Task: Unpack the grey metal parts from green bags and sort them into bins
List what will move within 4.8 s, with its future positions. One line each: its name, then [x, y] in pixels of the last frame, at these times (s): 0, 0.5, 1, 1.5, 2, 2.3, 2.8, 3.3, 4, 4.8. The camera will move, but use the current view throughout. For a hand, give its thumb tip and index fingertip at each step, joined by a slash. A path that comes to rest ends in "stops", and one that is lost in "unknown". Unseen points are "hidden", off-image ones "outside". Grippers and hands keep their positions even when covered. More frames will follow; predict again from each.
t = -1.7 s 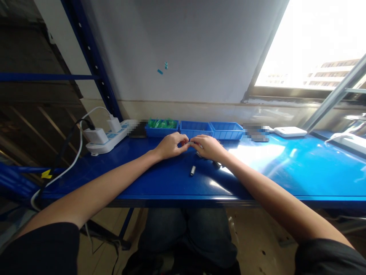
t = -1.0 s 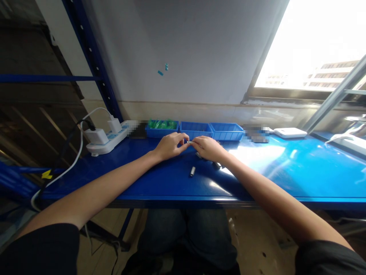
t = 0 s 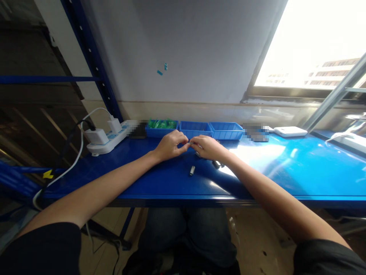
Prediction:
small grey metal cylinder: [189, 142] [189, 142] [190, 140] [190, 140] [209, 131] [210, 131] hidden hidden hidden hidden
left hand: [189, 145]/[185, 146] [189, 145]/[189, 142] [188, 142]/[188, 142] [188, 142]/[188, 141] [191, 157]/[195, 155] [192, 156]/[194, 154] [190, 151]/[190, 151] [196, 147]/[196, 148] [194, 146]/[194, 148] [193, 142]/[193, 143]
right hand: [191, 145]/[189, 146] [190, 142]/[192, 148] [191, 142]/[191, 142] [192, 141]/[192, 139] [209, 131]/[210, 130] [210, 130]/[212, 129] [208, 137]/[209, 142] [215, 143]/[210, 142] [211, 142]/[207, 140] [202, 143]/[196, 141]

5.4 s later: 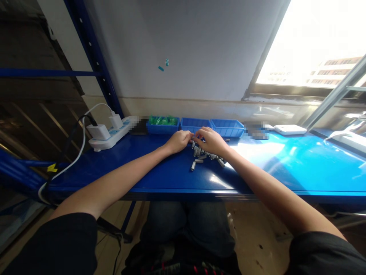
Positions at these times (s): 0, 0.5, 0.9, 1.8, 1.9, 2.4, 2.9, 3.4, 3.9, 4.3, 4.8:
small grey metal cylinder: [193, 135] [196, 135] [196, 135] [196, 134] [195, 133] [211, 126] hidden hidden hidden hidden hidden
left hand: [194, 134]/[192, 141] [196, 139]/[196, 136] [196, 137]/[195, 135] [195, 135]/[195, 134] [195, 133]/[195, 134] [189, 142]/[199, 141] [205, 143]/[211, 145] [196, 144]/[198, 144] [200, 141]/[198, 136] [199, 135]/[196, 132] [201, 136]/[197, 132]
right hand: [194, 138]/[195, 138] [200, 133]/[199, 140] [200, 132]/[199, 139] [199, 133]/[198, 136] [197, 134]/[196, 133] [210, 127]/[212, 126] [226, 137]/[224, 139] [212, 143]/[209, 144] [198, 135]/[200, 136] [201, 133]/[199, 132] [201, 136]/[198, 136]

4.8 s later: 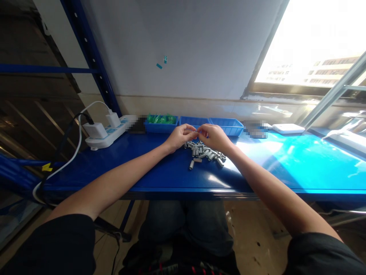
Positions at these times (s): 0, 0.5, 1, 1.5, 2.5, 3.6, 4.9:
left hand: [200, 135]/[195, 131] [198, 136]/[196, 132] [196, 128]/[195, 136] [197, 135]/[196, 132] stops

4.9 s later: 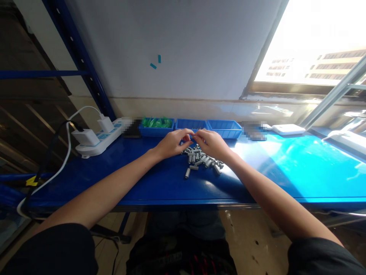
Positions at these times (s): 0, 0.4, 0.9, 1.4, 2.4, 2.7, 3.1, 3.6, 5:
small grey metal cylinder: [193, 135] [191, 135] [203, 128] hidden hidden hidden hidden hidden hidden
left hand: [192, 142]/[193, 136] [192, 137]/[191, 140] [180, 140]/[183, 140] [181, 148]/[184, 147] [186, 136]/[190, 130] [188, 136]/[190, 135] [186, 142]/[187, 141] [186, 136]/[185, 142] [188, 139]/[187, 137]
right hand: [195, 138]/[195, 143] [193, 139]/[191, 135] [203, 128]/[204, 134] [210, 125]/[211, 125] [191, 141]/[188, 138] [192, 139]/[189, 138] [191, 140]/[187, 139] [190, 140]/[189, 136] [191, 137]/[190, 139]

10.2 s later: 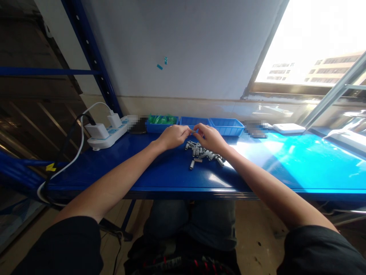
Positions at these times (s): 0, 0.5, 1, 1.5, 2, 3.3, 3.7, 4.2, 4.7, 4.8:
small grey metal cylinder: [192, 131] [192, 131] [192, 131] [192, 131] [194, 129] [192, 130] [192, 130] [193, 130] [206, 125] [202, 124]
left hand: [190, 131]/[189, 136] [192, 133]/[192, 132] [192, 134]/[192, 131] [190, 130]/[190, 134] [192, 135]/[193, 130] [190, 129]/[189, 134] [192, 135]/[193, 127] [191, 129]/[190, 135] [184, 146]/[183, 144] [185, 145]/[184, 143]
right hand: [194, 134]/[193, 131] [194, 132]/[195, 134] [195, 131]/[195, 135] [194, 135]/[193, 129] [196, 129]/[197, 135] [194, 135]/[193, 129] [196, 131]/[195, 135] [194, 134]/[192, 130] [208, 120]/[211, 116] [209, 120]/[212, 117]

